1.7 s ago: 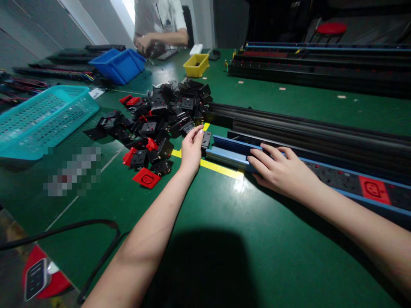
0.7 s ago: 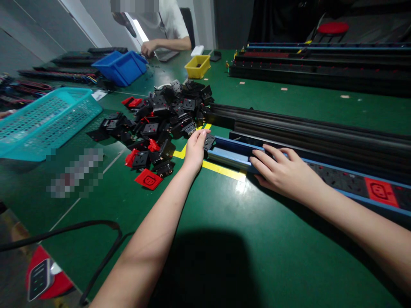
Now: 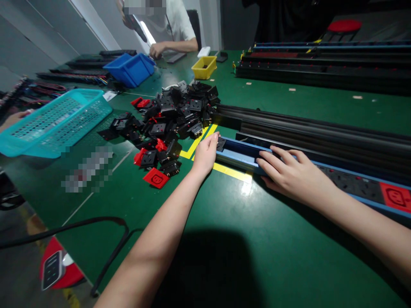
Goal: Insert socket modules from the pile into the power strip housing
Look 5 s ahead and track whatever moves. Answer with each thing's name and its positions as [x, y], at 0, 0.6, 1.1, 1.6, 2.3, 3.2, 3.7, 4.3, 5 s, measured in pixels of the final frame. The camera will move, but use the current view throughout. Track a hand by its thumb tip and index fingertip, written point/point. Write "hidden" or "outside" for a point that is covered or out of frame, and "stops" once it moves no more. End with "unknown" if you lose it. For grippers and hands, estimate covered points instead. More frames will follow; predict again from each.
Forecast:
black socket module: [220, 144] [217, 144] [217, 144] [222, 145] [227, 147] [253, 156] [255, 156] hidden hidden
left hand: [216, 134]/[221, 135] [222, 138]/[222, 134] [224, 139]/[222, 134] [227, 142]/[225, 135] [230, 144]/[219, 147] [247, 160]/[241, 154] [224, 136]/[228, 146] [224, 136]/[227, 145] [173, 99]/[181, 106]
right hand: [265, 173]/[259, 161] [265, 174]/[259, 157] [265, 175]/[260, 157] [265, 174]/[259, 156] [265, 174]/[259, 155] [267, 174]/[254, 153] [267, 174]/[250, 157] [268, 174]/[251, 158] [267, 180]/[247, 158]

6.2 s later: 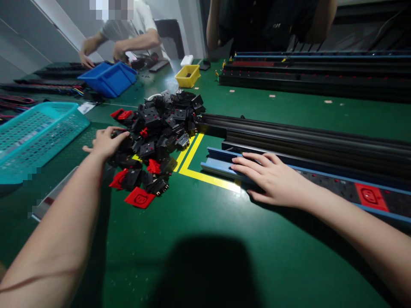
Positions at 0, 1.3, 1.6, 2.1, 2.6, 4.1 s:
black socket module: hidden [195, 163] [194, 162] [199, 158] hidden [203, 155]
left hand: [132, 133]/[124, 132] [188, 152]/[195, 149] [187, 156]/[183, 147] [195, 158]/[196, 148] unknown
right hand: [251, 188]/[233, 168] [255, 181]/[252, 174] [254, 181]/[251, 175] [255, 181]/[252, 174] [254, 182]/[252, 174] [254, 184]/[255, 175]

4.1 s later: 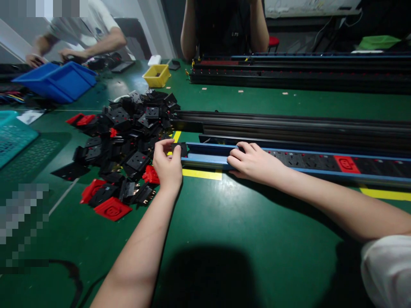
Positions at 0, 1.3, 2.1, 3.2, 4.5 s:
left hand: [177, 147]/[173, 143] [173, 148]/[170, 142] [181, 147]/[176, 152] [172, 140]/[178, 141] [184, 145]/[183, 141]
right hand: [232, 169]/[232, 162] [232, 169]/[232, 161] [232, 169]/[232, 162] [232, 169]/[232, 161] [233, 169]/[229, 143]

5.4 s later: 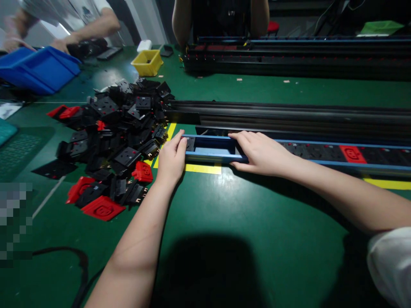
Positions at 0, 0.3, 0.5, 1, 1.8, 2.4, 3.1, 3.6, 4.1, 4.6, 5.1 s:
black socket module: [189, 144] [189, 144] [192, 145] [210, 145] [228, 147] [227, 146] hidden hidden hidden hidden hidden
left hand: [185, 139]/[187, 133] [185, 139]/[181, 140] [187, 138]/[182, 147] [203, 146]/[200, 147] [224, 163]/[220, 141] [223, 161]/[217, 136] [176, 133]/[167, 136] [177, 135]/[165, 142] [155, 129]/[174, 140] [151, 134]/[164, 139] [149, 135]/[159, 138]
right hand: [233, 162]/[229, 135] [233, 163]/[228, 136] [233, 163]/[227, 136] [233, 163]/[228, 135] [234, 163]/[229, 136] [233, 163]/[229, 135] [238, 161]/[215, 149] [236, 163]/[228, 151] stops

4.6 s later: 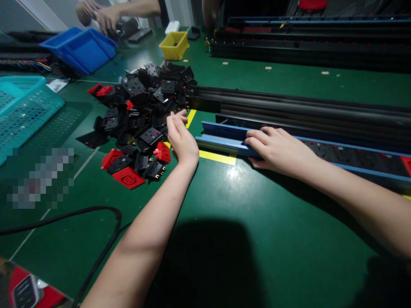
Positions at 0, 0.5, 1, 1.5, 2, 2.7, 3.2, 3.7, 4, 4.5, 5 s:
black socket module: hidden hidden [183, 131] [187, 133] [188, 129] [190, 127] [194, 131] [198, 133] [191, 130] [192, 132] [194, 128]
left hand: [174, 116]/[186, 124] [172, 118]/[181, 121] [170, 119]/[179, 124] [175, 116]/[183, 124] [175, 111]/[180, 121] [186, 125]/[187, 113] [185, 126]/[181, 119] [196, 126]/[197, 127] [194, 125]/[189, 121] [188, 116]/[194, 123] [184, 112]/[194, 122]

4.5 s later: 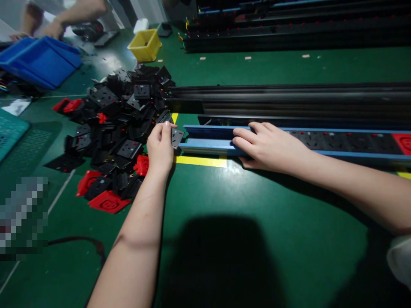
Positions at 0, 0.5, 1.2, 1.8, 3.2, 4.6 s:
black socket module: [175, 138] [176, 134] [180, 134] [183, 135] [215, 136] [230, 136]
left hand: [167, 122]/[176, 128] [161, 118]/[176, 127] [165, 120]/[183, 129] [174, 123]/[183, 124] [216, 147]/[207, 140] [177, 124]/[184, 126]
right hand: [242, 154]/[237, 144] [242, 154]/[236, 144] [242, 153]/[231, 127] [241, 153]/[231, 126] [241, 154]/[232, 126] [244, 157]/[218, 145]

